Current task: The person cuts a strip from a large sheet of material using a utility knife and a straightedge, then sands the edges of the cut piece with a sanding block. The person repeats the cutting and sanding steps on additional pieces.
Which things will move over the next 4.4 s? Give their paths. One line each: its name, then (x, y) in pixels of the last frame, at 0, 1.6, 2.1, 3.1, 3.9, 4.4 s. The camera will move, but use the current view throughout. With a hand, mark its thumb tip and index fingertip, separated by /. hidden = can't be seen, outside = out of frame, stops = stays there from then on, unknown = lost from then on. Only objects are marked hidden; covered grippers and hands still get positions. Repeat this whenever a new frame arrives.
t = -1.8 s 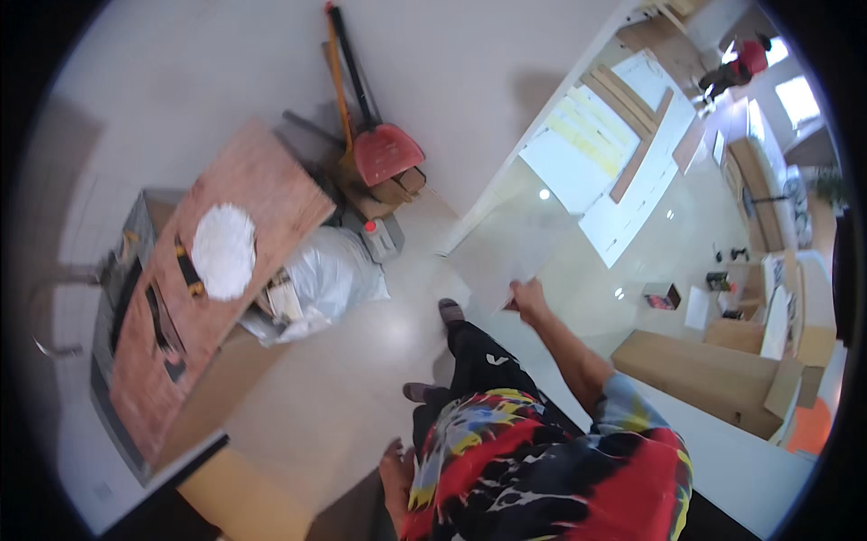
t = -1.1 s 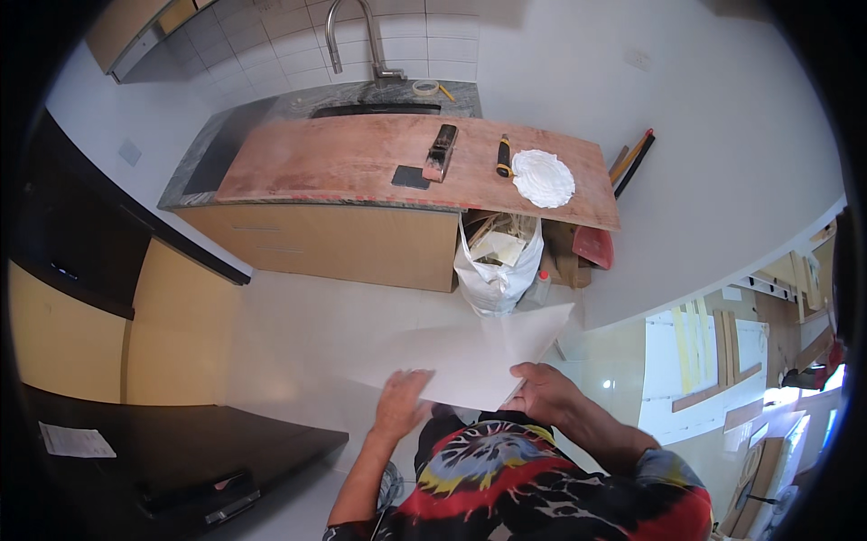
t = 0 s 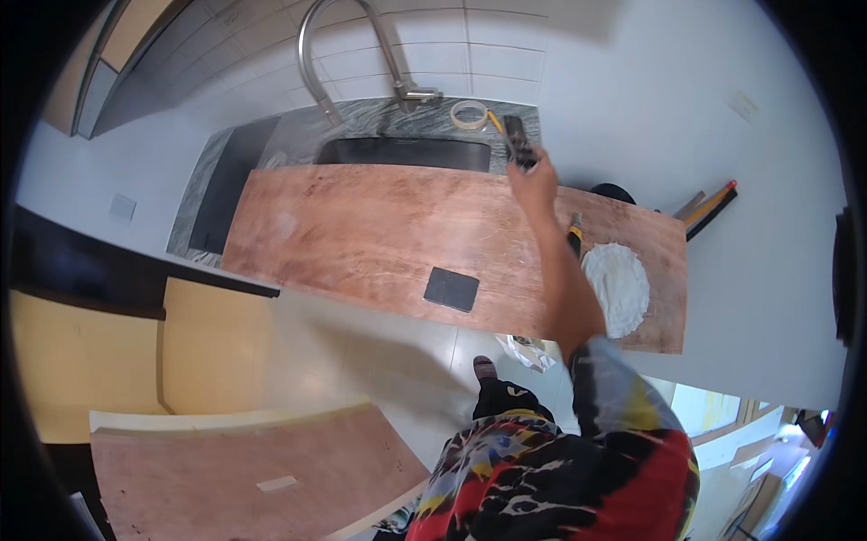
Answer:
laminated plywood panel: (264, 481) (254, 472) (255, 459) (383, 263) (404, 239) (380, 248)
black sanding block: (451, 289) (519, 112) (500, 112) stops
long cream laminate strip: hidden hidden hidden (398, 208) (415, 170) (387, 159)
left hand: outside (183, 536)/(185, 535) outside/(189, 538) (271, 300)/(277, 298) (318, 282)/(314, 296) (302, 236)/(297, 232)
right hand: (510, 166)/(527, 151) (536, 112)/(534, 111) (495, 177)/(502, 160) (536, 290)/(531, 281) (584, 254)/(604, 242) (568, 255)/(586, 248)

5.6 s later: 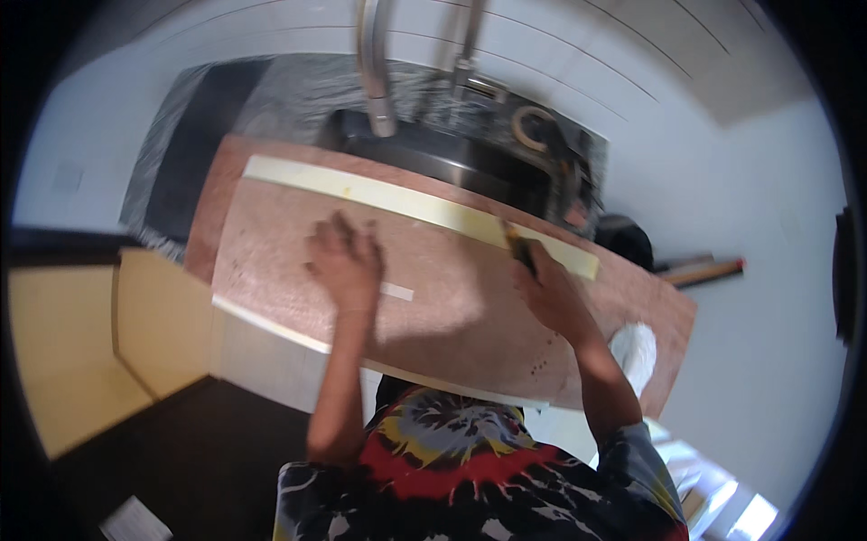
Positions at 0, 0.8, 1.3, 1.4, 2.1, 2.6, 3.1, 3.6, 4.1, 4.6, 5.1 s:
yellow and black utility knife: (519, 249) (262, 176) (253, 181) (251, 181) (290, 190) (403, 224) (537, 274) (602, 302) (464, 222) (252, 180) (247, 181)
left hand: (359, 233)/(330, 219) (381, 247)/(340, 243) (382, 250)/(340, 243) (382, 250)/(341, 244) (376, 246)/(336, 241) (370, 244)/(328, 238) (364, 242)/(322, 236) (357, 242)/(315, 237) (377, 243)/(334, 239) (386, 253)/(338, 245) (385, 254)/(341, 245)
right hand: (519, 264)/(522, 250) (281, 174)/(278, 173) (274, 177)/(272, 176) (273, 179)/(272, 178) (318, 194)/(312, 190) (439, 225)/(431, 221) (569, 271)/(566, 262) (623, 301)/(624, 291) (483, 229)/(477, 209) (274, 181)/(273, 181) (270, 181)/(267, 179)

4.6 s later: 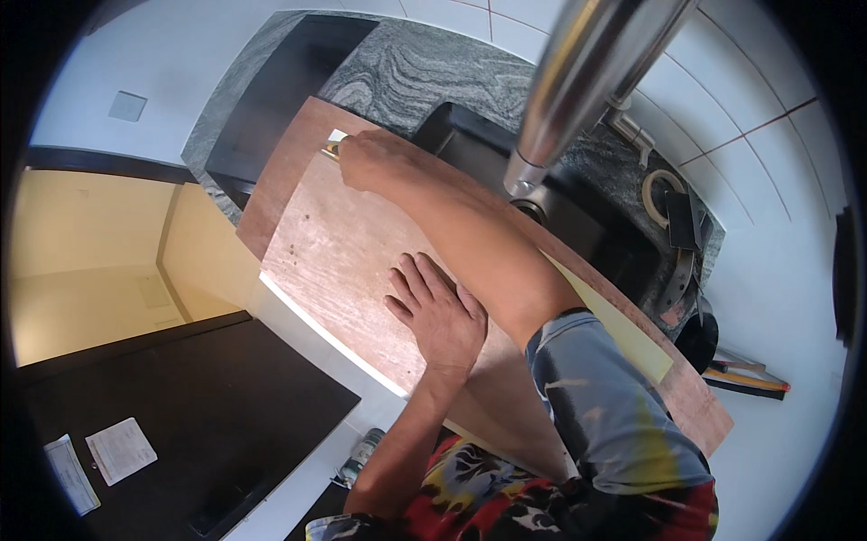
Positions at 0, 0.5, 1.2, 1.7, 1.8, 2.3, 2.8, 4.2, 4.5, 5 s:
yellow and black utility knife: (335, 151) (328, 149) (476, 238) (623, 346) (639, 362) (680, 388) (384, 165) (443, 215) (547, 287) (665, 382)
left hand: (466, 284)/(416, 259) (465, 286)/(418, 260) (453, 271)/(408, 251) (443, 266)/(398, 245) (440, 264)/(394, 244) (443, 265)/(398, 246) (458, 274)/(412, 254) (453, 270)/(407, 250) (446, 266)/(399, 247) (441, 259)/(393, 240)
right hand: (358, 165)/(358, 163) (354, 161)/(351, 157) (504, 258)/(500, 252) (634, 361)/(633, 348) (650, 374)/(649, 361) (680, 399)/(686, 383) (407, 182)/(401, 163) (477, 243)/(468, 235) (573, 309)/(569, 299) (668, 392)/(673, 383)

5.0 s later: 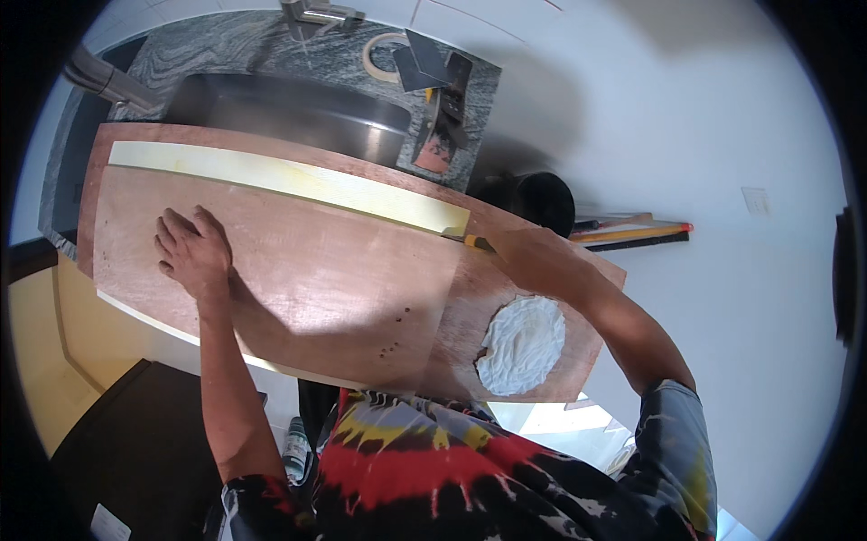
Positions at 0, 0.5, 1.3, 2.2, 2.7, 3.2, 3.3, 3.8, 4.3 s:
yellow and black utility knife: (478, 242) (436, 192) (113, 164) (219, 176) (406, 223) (489, 248) (492, 247) (510, 262) (177, 147)
left hand: (199, 211)/(165, 214) (205, 214)/(170, 218) (232, 221)/(181, 221) (206, 215)/(172, 217) (197, 214)/(164, 216) (194, 213)/(162, 214) (196, 212)/(163, 214) (204, 209)/(171, 211) (251, 231)/(206, 233)
right hand: (486, 251)/(492, 241) (429, 219)/(435, 196) (129, 164)/(129, 164) (244, 181)/(240, 174) (432, 231)/(428, 220) (503, 255)/(495, 237) (505, 259)/(504, 244) (502, 274)/(510, 263) (180, 162)/(190, 145)

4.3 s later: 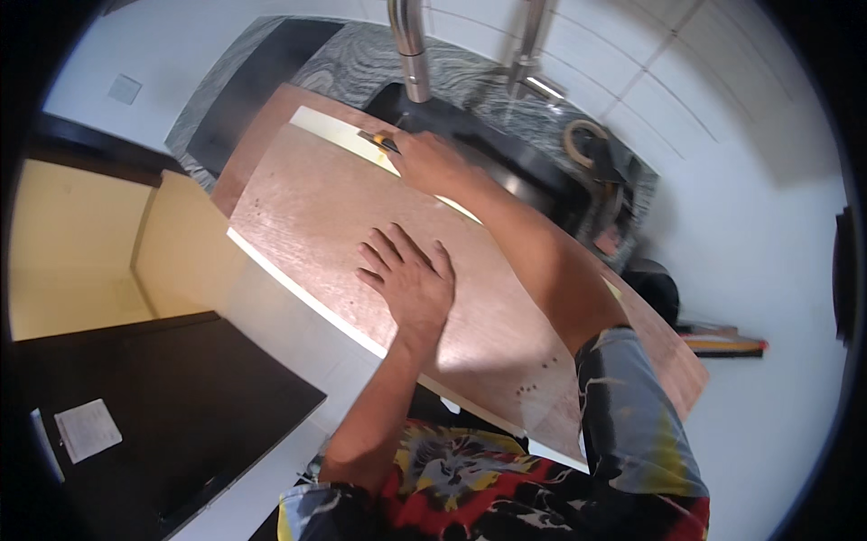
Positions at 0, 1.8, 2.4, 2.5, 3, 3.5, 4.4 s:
yellow and black utility knife: (386, 142) (417, 187) (585, 293) (604, 309) (639, 331) (505, 204) (566, 279)
left hand: (435, 247)/(387, 231) (431, 248)/(383, 234) (424, 243)/(378, 227) (418, 244)/(374, 228) (386, 261)/(357, 242) (504, 278)/(476, 248) (490, 269)/(448, 248)
right hand: (389, 157)/(396, 147) (439, 200)/(436, 193) (598, 306)/(597, 295) (614, 323)/(615, 308) (640, 338)/(641, 322) (507, 221)/(508, 203) (582, 294)/(582, 284)

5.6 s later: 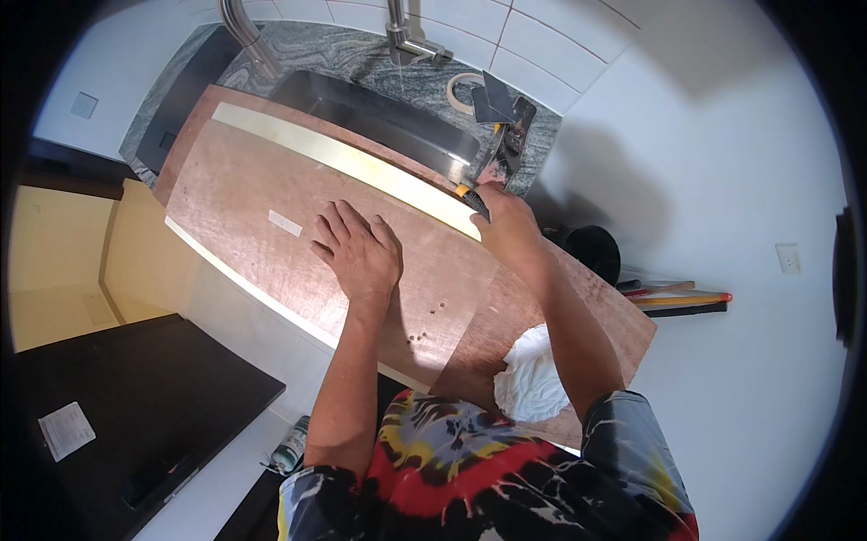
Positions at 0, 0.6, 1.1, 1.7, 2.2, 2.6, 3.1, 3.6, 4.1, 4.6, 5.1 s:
yellow and black utility knife: (473, 199) (421, 165) (241, 116) (221, 115) (269, 133) (225, 118) (216, 124) (231, 123) (263, 108) (225, 128) (206, 132)
long cream laminate strip: (363, 166) (363, 166) (363, 166) (363, 166) (363, 166) (363, 166) (363, 166) (322, 153) (284, 142) (343, 160) (319, 139)
left hand: (376, 221)/(339, 206) (378, 219)/(346, 200) (263, 184)/(235, 180) (263, 189)/(236, 185) (261, 187)/(235, 184) (261, 193)/(233, 190) (260, 196)/(232, 192) (262, 193)/(234, 190) (264, 194)/(236, 191) (264, 193)/(237, 189) (267, 203)/(239, 193)
right hand: (480, 216)/(476, 199) (416, 180)/(425, 159) (249, 124)/(257, 118) (234, 125)/(236, 121) (281, 137)/(284, 131) (240, 127)/(243, 126) (233, 130)/(233, 129) (248, 132)/(248, 134) (273, 124)/(274, 117) (245, 131)/(247, 130) (231, 155)/(234, 149)

